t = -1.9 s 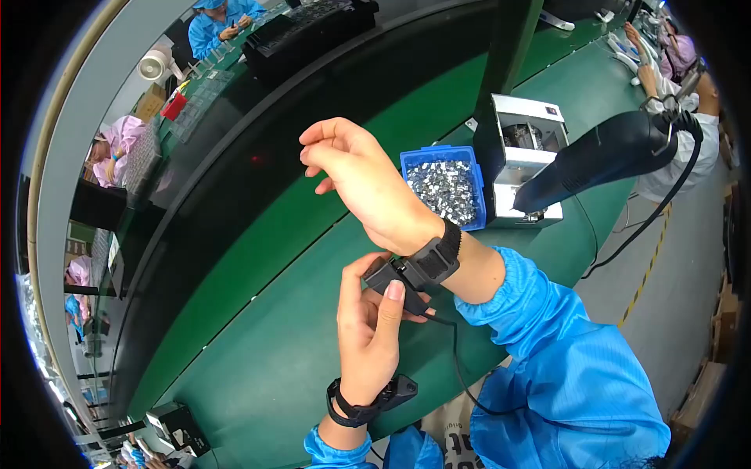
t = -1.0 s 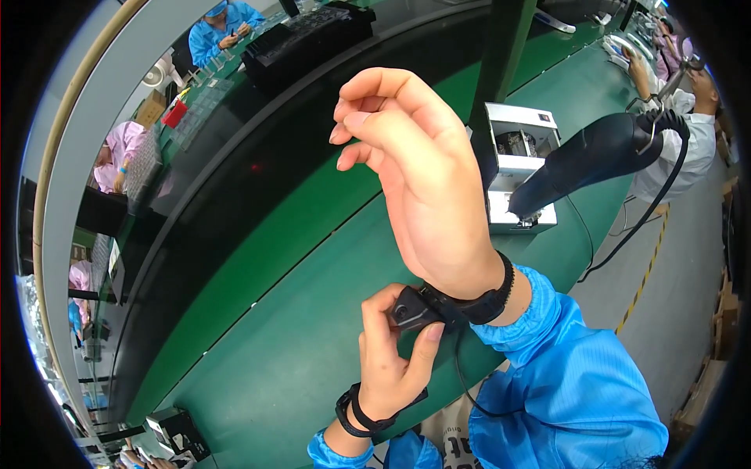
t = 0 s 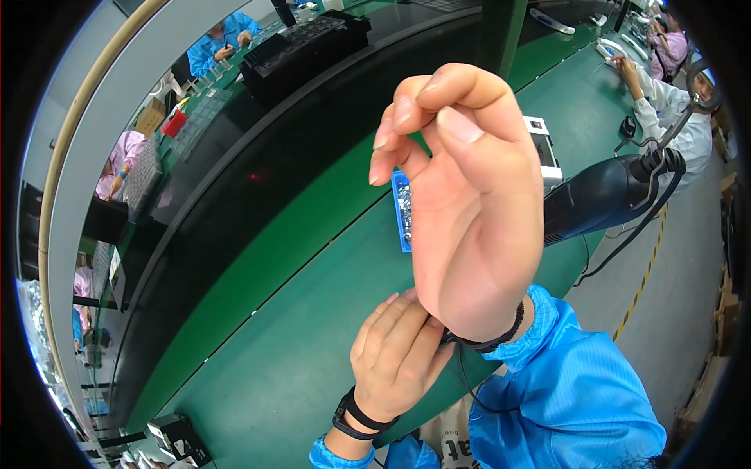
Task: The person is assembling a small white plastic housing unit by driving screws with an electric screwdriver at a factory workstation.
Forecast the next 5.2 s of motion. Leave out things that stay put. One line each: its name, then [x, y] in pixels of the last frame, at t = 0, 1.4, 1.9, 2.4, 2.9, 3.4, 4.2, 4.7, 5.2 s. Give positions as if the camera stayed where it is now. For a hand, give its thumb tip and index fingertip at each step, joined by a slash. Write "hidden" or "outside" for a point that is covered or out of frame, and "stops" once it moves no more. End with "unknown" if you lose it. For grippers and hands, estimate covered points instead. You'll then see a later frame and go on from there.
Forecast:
left hand: [443, 337]/[437, 316] [404, 317]/[376, 280] [393, 318]/[370, 276] [420, 312]/[390, 273] [438, 337]/[400, 305] [440, 334]/[411, 301] [389, 329]/[396, 326] [391, 328]/[384, 317] [461, 349]/[431, 321]
right hand: [459, 118]/[427, 81] [307, 189]/[303, 190] [311, 192]/[305, 192] [355, 123]/[347, 119] [478, 135]/[449, 89] [534, 155]/[481, 110] [430, 272]/[408, 272] [429, 316]/[401, 300] [580, 193]/[553, 152]

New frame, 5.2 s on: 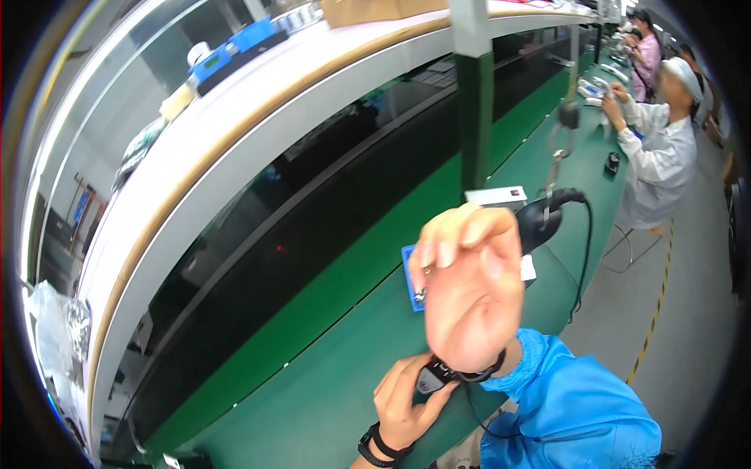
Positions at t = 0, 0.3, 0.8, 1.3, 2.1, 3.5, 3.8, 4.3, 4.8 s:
left hand: [457, 379]/[430, 358] [451, 382]/[426, 359] [459, 387]/[434, 362] [461, 390]/[435, 358] [442, 376]/[424, 346] [461, 393]/[434, 366] [460, 386]/[437, 370] [424, 391]/[403, 354] [424, 398]/[407, 364]
right hand: [487, 257]/[469, 238] [465, 257]/[457, 237] [549, 287]/[520, 263] [574, 291]/[541, 279] [535, 295]/[480, 280] [609, 325]/[566, 325] [458, 209]/[410, 227] [359, 230]/[341, 252] [360, 240]/[343, 265]

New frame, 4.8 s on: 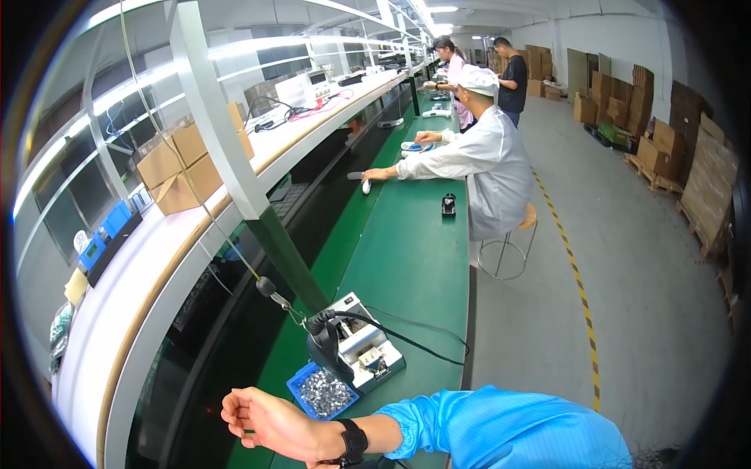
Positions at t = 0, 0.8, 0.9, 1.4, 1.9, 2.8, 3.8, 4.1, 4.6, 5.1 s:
left hand: outside/[333, 463] outside/[279, 465] outside outside/[302, 464] [299, 464]/[303, 460] [300, 465]/[305, 460] outside/[303, 466] outside stops
right hand: [235, 391]/[232, 411] [286, 414]/[285, 426] [289, 424]/[289, 433] [302, 437]/[304, 444] [299, 433]/[304, 440] [300, 433]/[305, 441] [303, 441]/[303, 448] [298, 448]/[300, 455] stops

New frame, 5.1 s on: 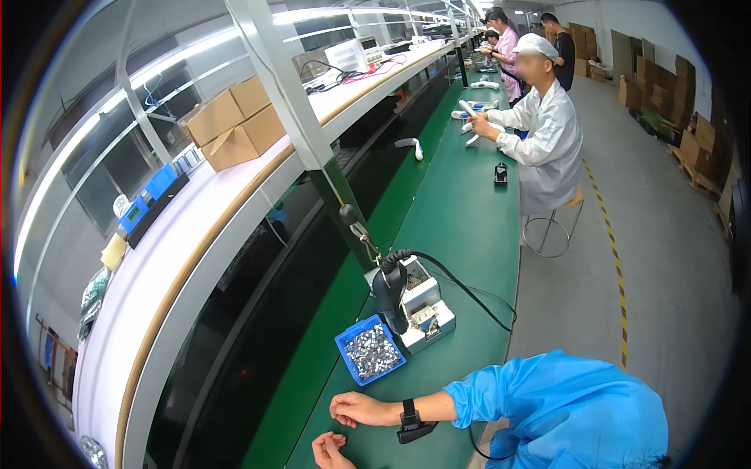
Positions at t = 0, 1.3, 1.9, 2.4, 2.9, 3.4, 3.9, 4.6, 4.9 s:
left hand: [327, 438]/[332, 435] [338, 427]/[343, 423] stops
right hand: [333, 409]/[336, 418] [342, 399]/[345, 406] stops

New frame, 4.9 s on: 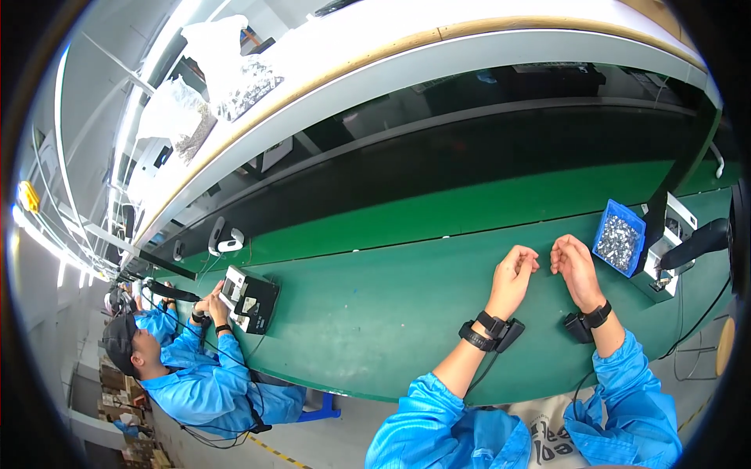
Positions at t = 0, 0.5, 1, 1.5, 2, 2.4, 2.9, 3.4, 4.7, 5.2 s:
left hand: [531, 255]/[535, 257] [531, 255]/[535, 257] [529, 257]/[534, 256] [517, 257]/[521, 260] [514, 252]/[519, 255] [523, 255]/[526, 258] [525, 251]/[529, 255] [526, 255]/[530, 258] [525, 254]/[530, 257] [519, 256]/[524, 256]

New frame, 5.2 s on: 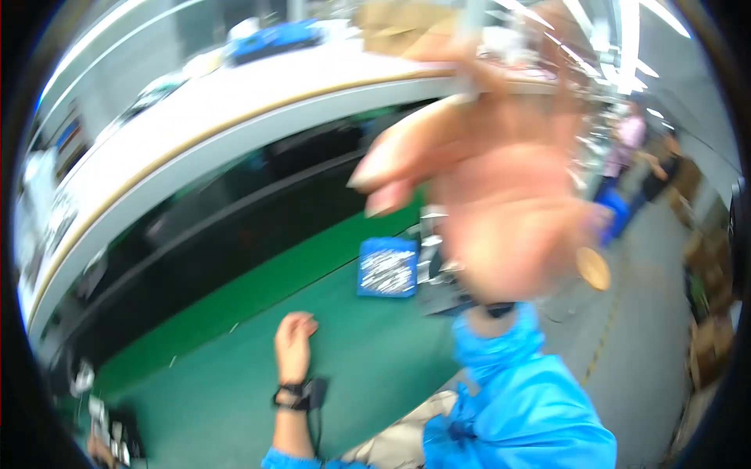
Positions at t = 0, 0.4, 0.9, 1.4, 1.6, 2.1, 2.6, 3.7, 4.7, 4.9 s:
left hand: [303, 321]/[309, 319] [299, 319]/[304, 322] [288, 319]/[299, 321] [301, 321]/[307, 324] [331, 335]/[332, 334] [363, 351]/[349, 340] [352, 346]/[344, 342] [366, 349]/[352, 340] [349, 337]/[349, 344] [347, 333]/[348, 341]
right hand: [634, 244]/[491, 2] [316, 260]/[308, 263] [300, 294]/[295, 298] [299, 299]/[295, 303] [309, 287]/[303, 291] [306, 281]/[301, 285] [299, 290]/[303, 289] [310, 281]/[309, 278] [304, 287]/[305, 286] [303, 287]/[307, 284]

